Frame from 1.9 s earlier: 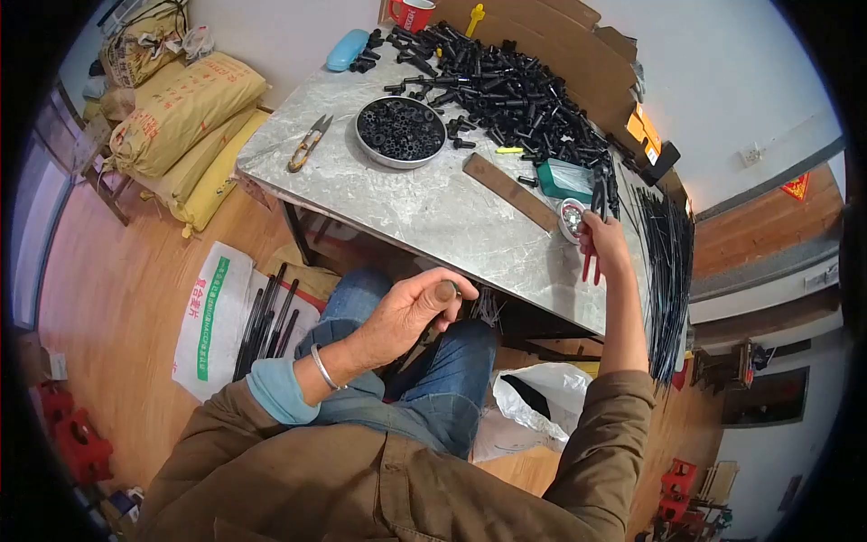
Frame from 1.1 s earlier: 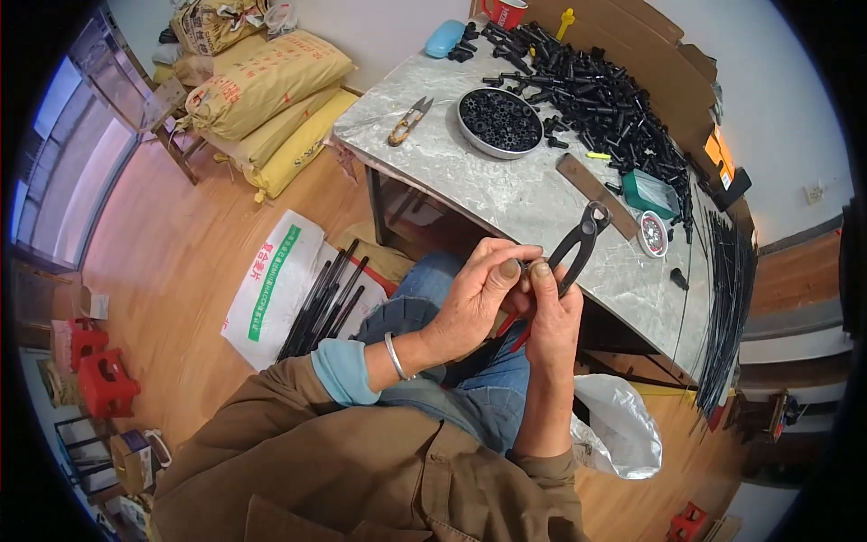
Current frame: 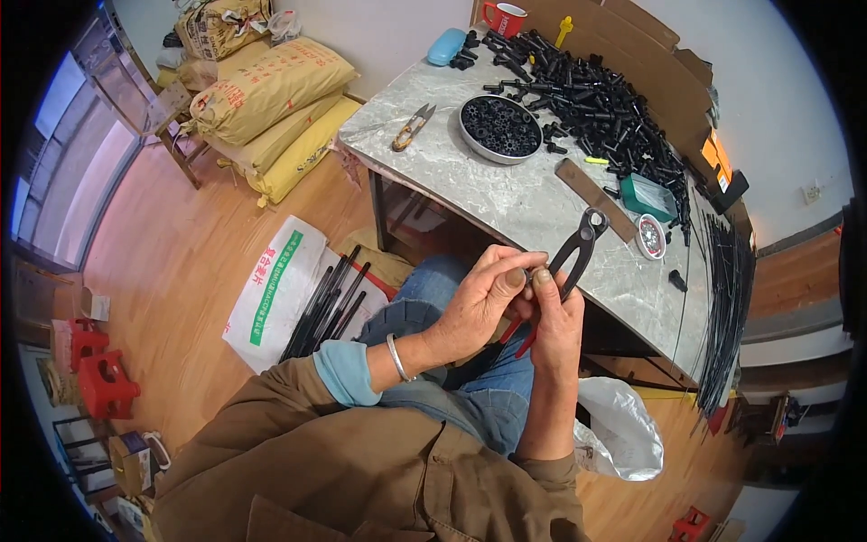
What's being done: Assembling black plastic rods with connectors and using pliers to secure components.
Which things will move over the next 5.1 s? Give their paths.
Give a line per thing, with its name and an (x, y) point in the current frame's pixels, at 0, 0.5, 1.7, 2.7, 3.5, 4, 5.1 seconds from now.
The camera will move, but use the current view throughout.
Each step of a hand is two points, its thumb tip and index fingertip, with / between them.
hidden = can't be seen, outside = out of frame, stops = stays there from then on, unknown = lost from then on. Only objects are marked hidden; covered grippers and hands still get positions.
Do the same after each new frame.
red-handled pliers: (565, 274) (554, 290) (540, 346) (626, 279) (630, 287) stops
fastened bundle of black rods: (481, 359) (476, 361) (484, 356) (269, 182) hidden hidden hidden
bundle of thin black rods: hidden hidden hidden hidden hidden (731, 292) (642, 122)
left hand: (523, 271)/(545, 260) (511, 259)/(533, 269) (524, 247)/(519, 289) (189, 76)/(214, 74) (339, 238)/(331, 224) (397, 236)/(396, 225) (677, 105)/(669, 125)
right hand: (543, 267)/(531, 281) (527, 282)/(516, 283) (524, 351)/(521, 344) (589, 276)/(613, 273) (706, 299)/(711, 306) (745, 289)/(746, 295) (587, 190)/(582, 200)

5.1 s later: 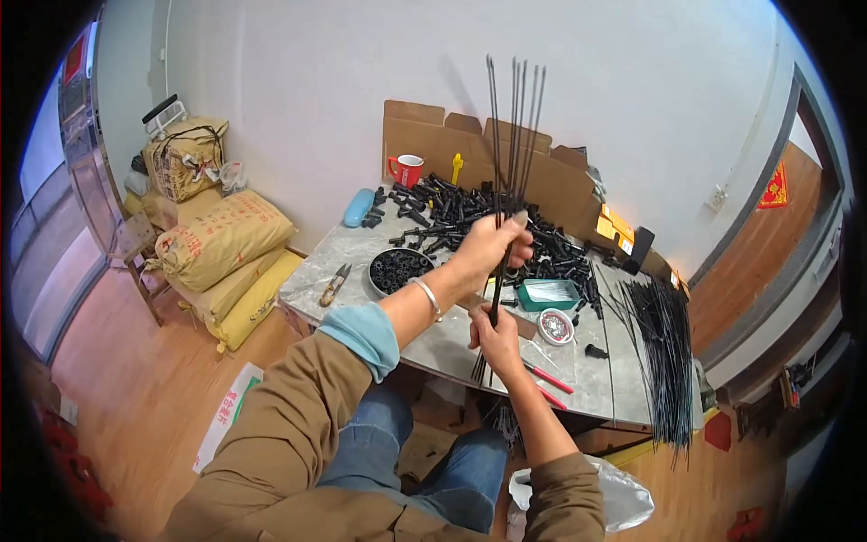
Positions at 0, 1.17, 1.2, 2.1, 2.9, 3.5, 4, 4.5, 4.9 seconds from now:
red-handled pliers: (535, 377) (535, 377) (535, 377) (535, 377) (535, 377) (535, 377) (528, 368) (540, 351) (540, 351)
bundle of thin black rods: (504, 237) (538, 306) (536, 307) (545, 322) (554, 308) (541, 297) (498, 277) (487, 316) (467, 342)
left hand: (524, 212)/(526, 230) (561, 306)/(563, 318) (554, 297)/(560, 315) (528, 276)/(539, 295) (566, 269)/(568, 291) (553, 261)/(563, 283) (517, 277)/(528, 284) (484, 365)/(497, 374) (470, 367)/(480, 372)
right hand: (475, 307)/(474, 316) (578, 319)/(567, 337) (579, 321)/(567, 337) (569, 325)/(561, 336) (550, 327)/(542, 332) (528, 355)/(537, 340) (525, 377)/(534, 359) (465, 355)/(455, 324) (512, 309)/(506, 275)

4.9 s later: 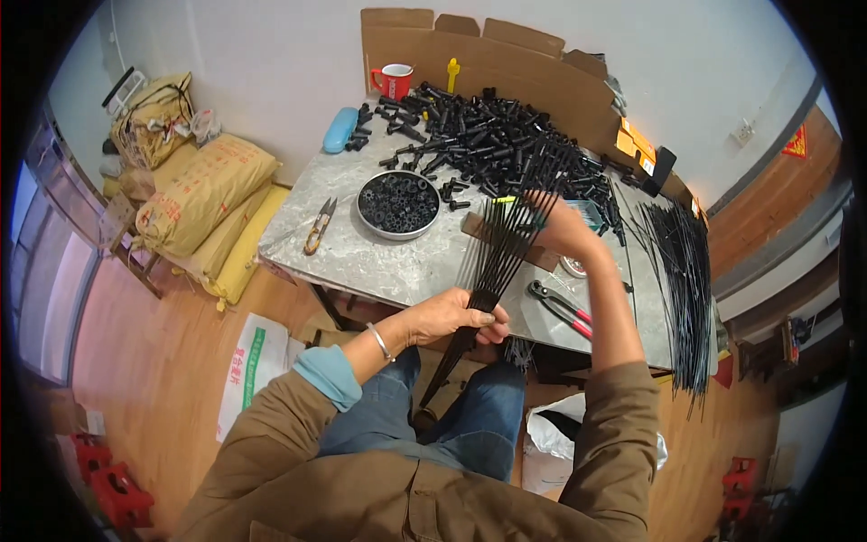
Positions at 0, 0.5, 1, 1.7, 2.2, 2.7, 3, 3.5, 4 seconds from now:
bundle of thin black rods: (488, 285) (517, 286) (506, 292) (510, 282) (507, 281) (508, 287) stops
left hand: (493, 316)/(503, 318) (512, 317)/(487, 235) (519, 291)/(530, 215) (546, 262)/(557, 257) (543, 256)/(553, 257) (546, 258)/(552, 261) (549, 263)/(554, 265) (555, 266)/(562, 268) (555, 265)/(562, 267)
right hand: (536, 239)/(528, 198) (535, 248)/(515, 242) (508, 284)/(491, 279) (566, 216)/(567, 216) (571, 216)/(571, 215) (570, 260)/(574, 250) (574, 262)/(578, 252) (584, 262)/(586, 255) (576, 260)/(582, 251)

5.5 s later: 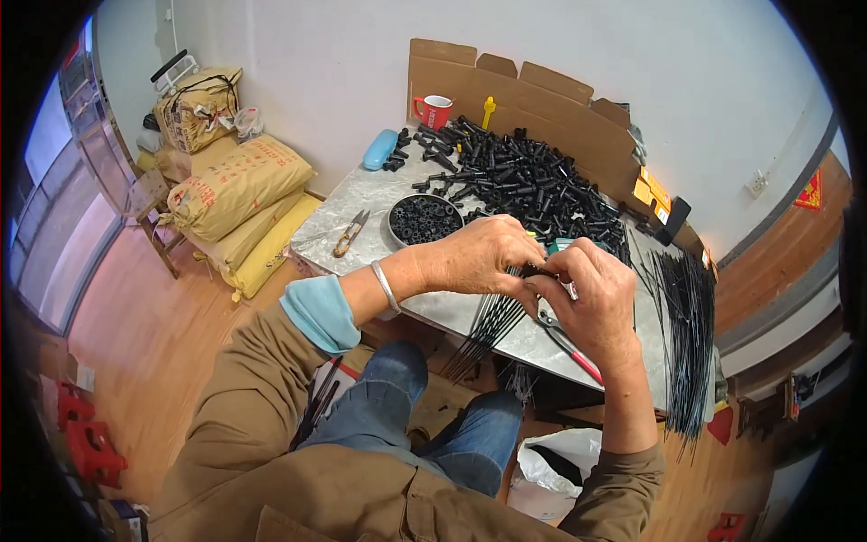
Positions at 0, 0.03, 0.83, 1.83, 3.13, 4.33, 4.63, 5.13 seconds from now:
bundle of thin black rods: (501, 305) (500, 304) (504, 326) (510, 334) (495, 352) (485, 338) (491, 343) (494, 344)
thin metal wire pin: hidden hidden hidden (604, 266) (590, 327) (491, 355) (508, 346) (526, 333)
left hand: (527, 313)/(548, 275) (527, 312)/(548, 274) (496, 356)/(520, 296) (504, 360)/(523, 305) (492, 379)/(509, 316) stops
right hand: (538, 277)/(559, 272) (538, 276)/(559, 272) (546, 263)/(554, 253) (568, 225)/(575, 228) (589, 254)/(593, 253) (549, 261)/(548, 258) (566, 255)/(569, 240) (536, 287)/(536, 273)

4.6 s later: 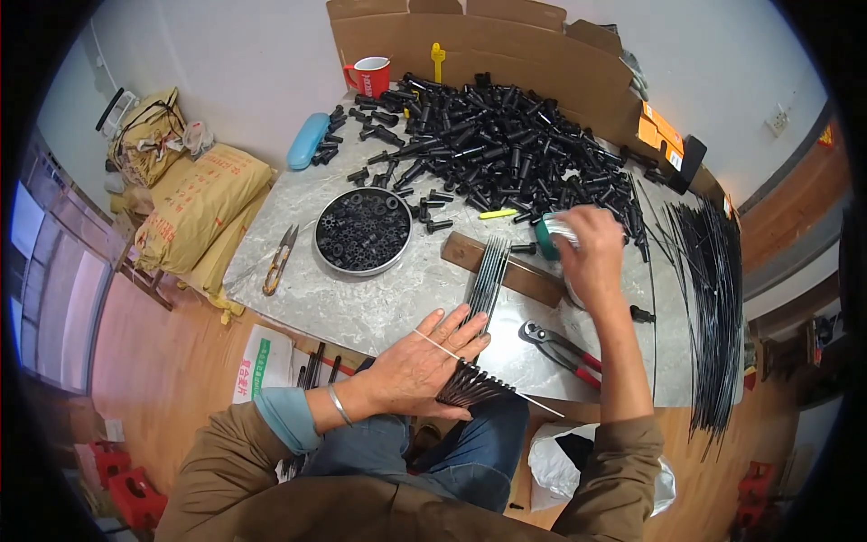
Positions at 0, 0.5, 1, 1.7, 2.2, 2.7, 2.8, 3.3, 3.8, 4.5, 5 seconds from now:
bundle of thin black rods: (467, 373) (471, 372) (470, 372) (473, 371) (478, 373) (480, 374) (480, 375) (476, 373) (482, 362) (471, 356) (476, 351)
thin metal wire pin: (489, 374) (511, 354) (504, 354) (510, 351) (532, 340) (544, 341) (544, 340) (540, 335) (523, 330) (498, 321) (512, 309)
single thin black rod: hidden (502, 305) (501, 306) (503, 304) (505, 301) (514, 290) (514, 290) (519, 286) (544, 291) (547, 316) (547, 319)
left hand: (468, 414)/(486, 336) (468, 411)/(489, 339) (466, 411)/(494, 345) (470, 409)/(494, 345) (475, 406)/(494, 340) (477, 408)/(496, 341) (477, 407)/(495, 341) (477, 405)/(494, 343) (474, 398)/(502, 353) (470, 392)/(502, 362) (473, 395)/(510, 363)
right hand: (559, 237)/(560, 218) (523, 286)/(519, 270) (521, 284)/(517, 266) (523, 286)/(525, 267) (527, 279)/(526, 261) (519, 247)/(539, 251) (522, 242)/(537, 245) (533, 241)/(547, 247) (569, 250)/(567, 254) (557, 304)/(575, 290) (562, 316)/(584, 300)

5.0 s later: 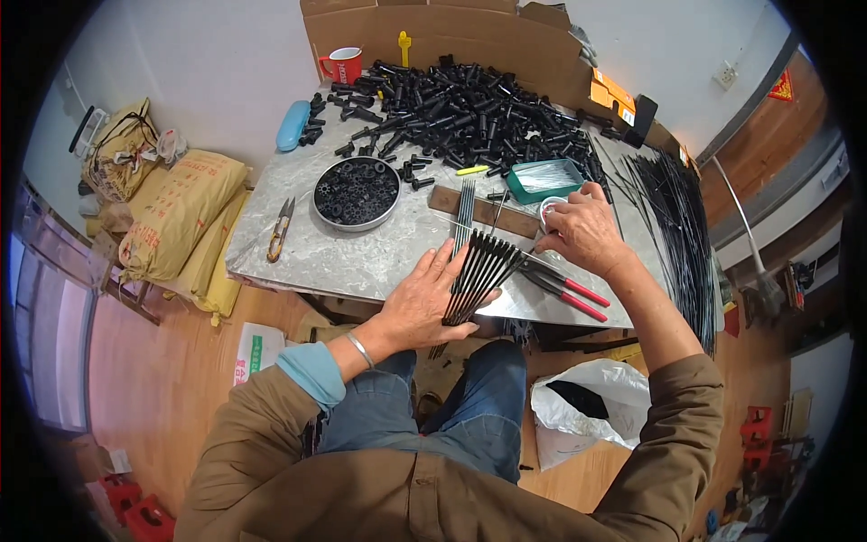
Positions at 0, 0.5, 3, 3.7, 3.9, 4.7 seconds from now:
bundle of thin black rods: (470, 287) (468, 282) (501, 266) (463, 285) (446, 289) (446, 277)
thin metal wire pin: (497, 245) (488, 232) hidden (484, 262) (443, 274) (447, 244)
single thin black rod: (528, 253) hidden hidden hidden hidden (178, 351)
single thin black rod: hidden hidden hidden (614, 215) (612, 203) (689, 239)
left hand: (473, 331)/(502, 293) (475, 328)/(502, 291) (485, 312)/(501, 270) (467, 327)/(476, 268) stops
right hand: (541, 249)/(559, 234) (532, 223)/(548, 227) (99, 344)/(98, 336) (623, 223)/(625, 226) (619, 217)/(623, 223) (698, 182)/(693, 174)

